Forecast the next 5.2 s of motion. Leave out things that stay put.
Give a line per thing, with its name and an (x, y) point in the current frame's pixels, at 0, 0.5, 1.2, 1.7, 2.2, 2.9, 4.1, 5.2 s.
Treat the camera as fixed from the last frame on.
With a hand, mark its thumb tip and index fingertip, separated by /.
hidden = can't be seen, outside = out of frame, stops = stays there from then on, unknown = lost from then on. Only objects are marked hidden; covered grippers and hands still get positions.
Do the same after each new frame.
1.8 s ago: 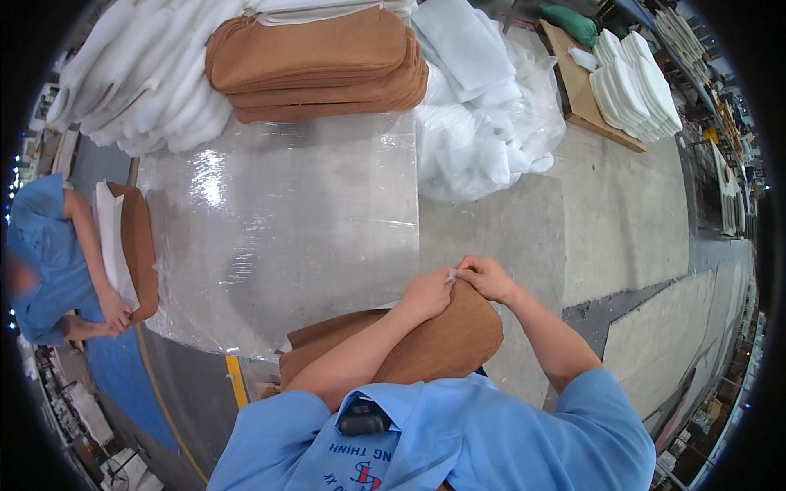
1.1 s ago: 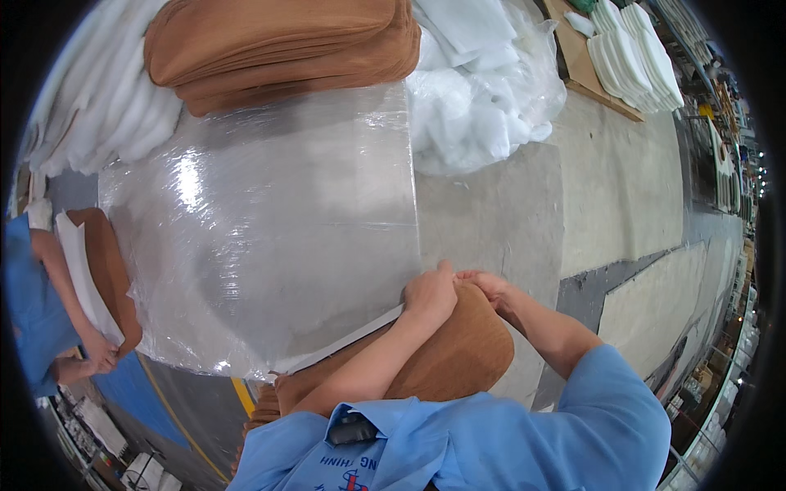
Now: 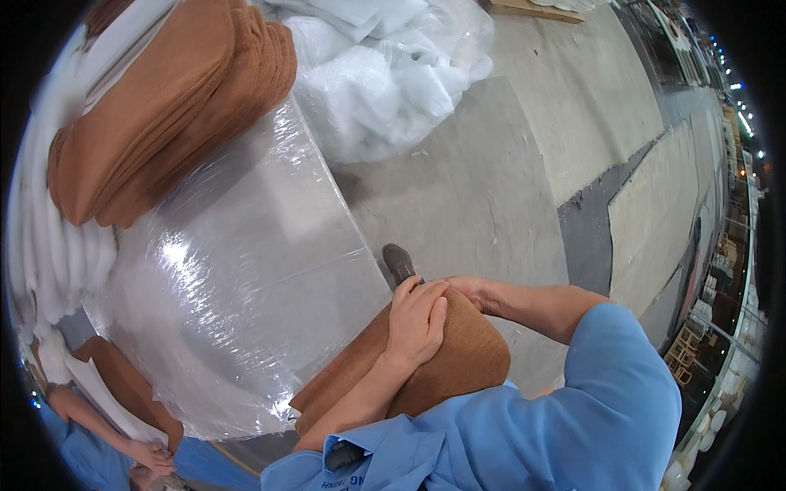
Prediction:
brown fabric-covered padded cushion panel: (415, 368) (410, 361) (399, 361) (385, 363) (383, 367) (368, 366) (284, 402) (369, 349)
left hand: (442, 300)/(446, 285) (422, 297)/(424, 282) (422, 293)/(425, 283) (352, 336)/(338, 330) (309, 380)/(300, 374) (299, 399)/(299, 392) (238, 392)/(273, 352) (380, 306)/(366, 304)
right hand: (423, 289)/(413, 301) (439, 269)/(424, 275) (442, 249)/(415, 246) (410, 293)/(414, 281) (402, 274)/(413, 265) (400, 344)/(370, 314) (320, 401)/(307, 317) (423, 306)/(418, 313)

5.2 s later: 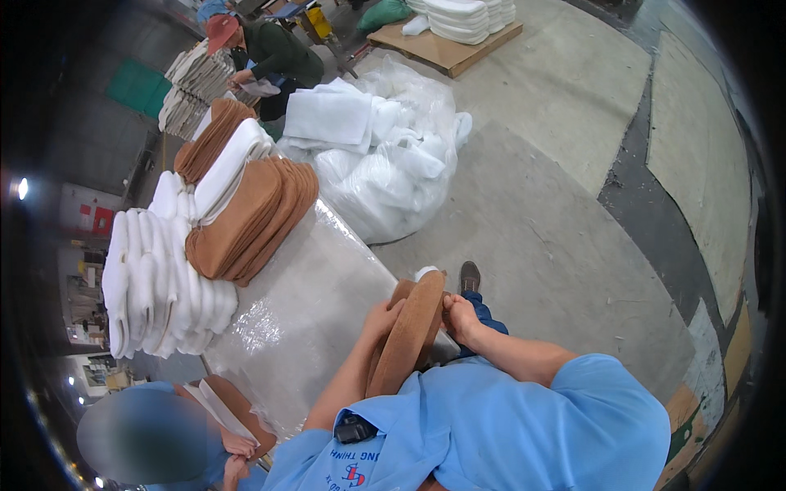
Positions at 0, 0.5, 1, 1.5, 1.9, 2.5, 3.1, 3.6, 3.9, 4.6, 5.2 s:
brown fabric-covered padded cushion panel: (408, 338) (431, 331) (433, 325) (413, 329) (416, 328) (451, 327) (459, 331) (461, 329) (461, 332) (361, 350) (300, 387)
left hand: (405, 299)/(403, 306) (416, 276)/(410, 286) (414, 274)/(409, 280) (464, 267)/(450, 270) (456, 281)/(444, 278) (468, 267)/(465, 271) (454, 268)/(453, 276) (456, 267)/(458, 269) (459, 267)/(462, 268) (300, 263)/(314, 272) (247, 370)/(257, 346)
right hand: (442, 296)/(438, 300) (455, 281)/(441, 280) (457, 267)/(436, 273) (469, 276)/(439, 282) (469, 273)/(441, 276) (466, 270)/(442, 282) (460, 264)/(444, 282) (462, 267)/(451, 285) (460, 271)/(450, 288) (315, 248)/(314, 261) (227, 304)/(232, 305)

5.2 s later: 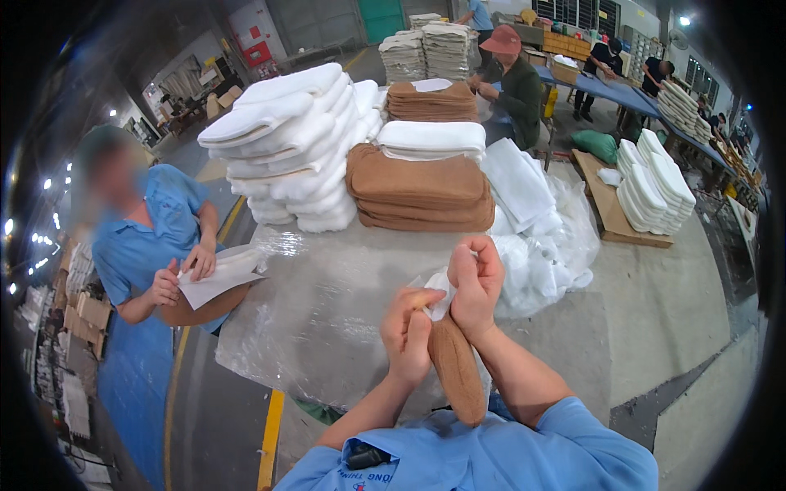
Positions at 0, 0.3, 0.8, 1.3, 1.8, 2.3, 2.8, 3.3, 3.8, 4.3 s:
brown fabric-covered padded cushion panel: (452, 358) (465, 365) (506, 350) (482, 352) (438, 388) (437, 380) (435, 385) (438, 380) (438, 386) (434, 385)
left hand: (423, 307)/(441, 297) (437, 311)/(460, 303) (500, 291)/(514, 257) (481, 324)/(485, 311) (445, 350)/(440, 347) (412, 342)/(404, 351) (410, 337)/(402, 348) (397, 346)/(387, 354) (396, 339)/(388, 349) (340, 372)/(339, 375)
right hand: (459, 247)/(458, 251) (473, 253)/(471, 255) (522, 339)/(566, 272) (555, 313)/(547, 294) (490, 354)/(493, 342) (483, 324)/(476, 329) (477, 322)/(473, 329) (476, 322)/(473, 329) (477, 323)/(476, 334) (508, 332)/(515, 335)

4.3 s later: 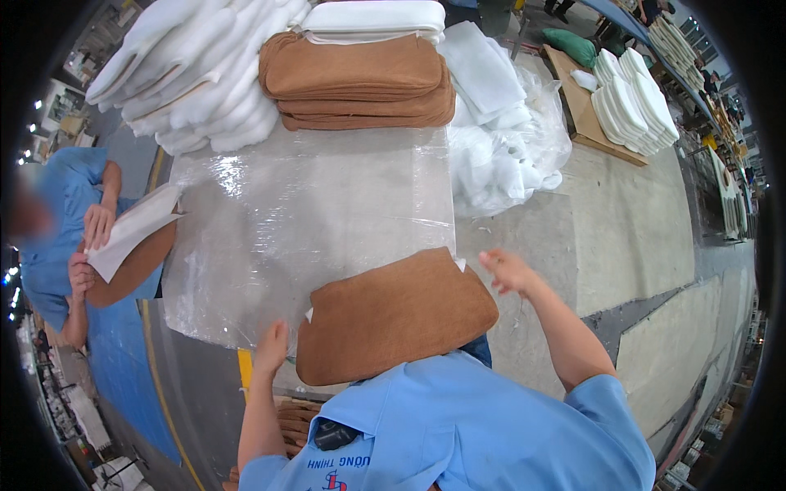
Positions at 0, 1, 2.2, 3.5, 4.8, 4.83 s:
brown fabric-covered padded cushion panel: (395, 319) (384, 307) (397, 253) (379, 270) (373, 279) (374, 276)
left hand: (289, 315)/(290, 314) (298, 299)/(313, 299) (266, 189)/(279, 177) (321, 162)/(330, 157) (217, 231)/(226, 224) (210, 242)/(220, 235)
right hand: (479, 258)/(488, 257) (472, 254)/(469, 259) (525, 270)/(492, 265) (327, 169)/(333, 172) (321, 191)/(322, 169) (323, 193)/(324, 169)

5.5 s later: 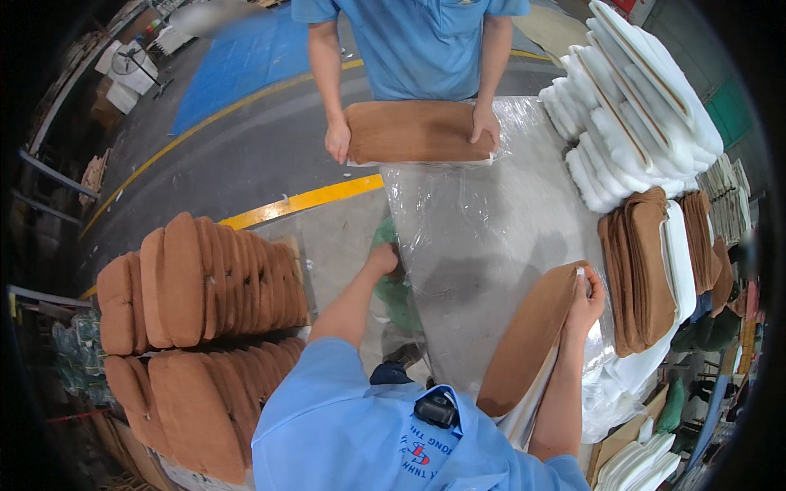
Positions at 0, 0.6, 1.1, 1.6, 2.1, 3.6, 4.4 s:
brown fabric-covered padded cushion panel: (534, 347) (531, 344) (523, 355) (530, 357) (533, 355) (501, 326) (556, 372)
left hand: (394, 249)/(397, 249) (434, 254)/(432, 237) (575, 270)/(585, 257) (590, 272)/(588, 269) (573, 265)/(574, 265) (420, 398)/(422, 373) (585, 406)/(600, 355)
right hand: (581, 276)/(586, 268) (585, 291)/(601, 274) (589, 280)/(580, 274) (590, 283)/(582, 286) (576, 282)/(568, 293) (584, 238)/(574, 243) (566, 393)/(559, 383)

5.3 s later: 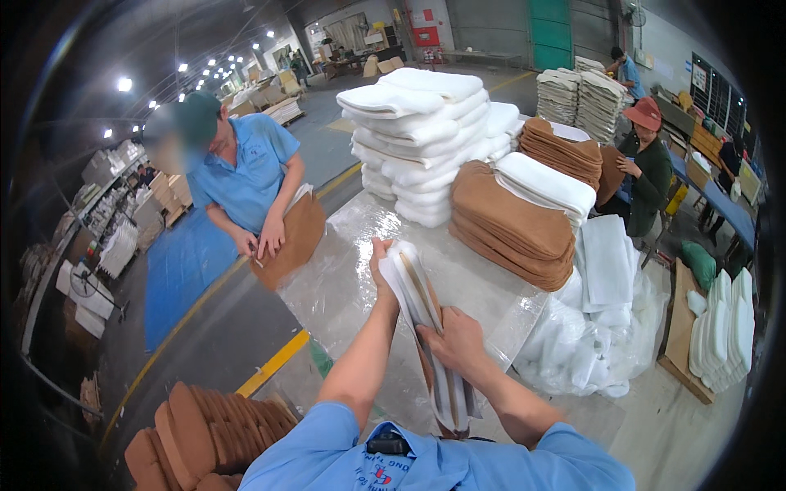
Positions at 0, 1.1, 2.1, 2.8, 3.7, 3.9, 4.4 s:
brown fabric-covered padded cushion panel: (427, 338) (428, 348) (425, 342) (454, 334) (466, 385) (462, 397) (444, 405)
left hand: (370, 238)/(396, 244) (393, 278)/(392, 287) (420, 228)/(440, 235) (410, 266)/(436, 267) (471, 419)/(476, 389) (456, 436)/(467, 403) (480, 394)/(487, 381)
right hand: (420, 327)/(437, 313) (398, 278)/(395, 279) (414, 287)/(413, 290) (494, 246)/(471, 232) (517, 408)/(517, 389) (529, 409)/(519, 398) (483, 418)/(486, 410)

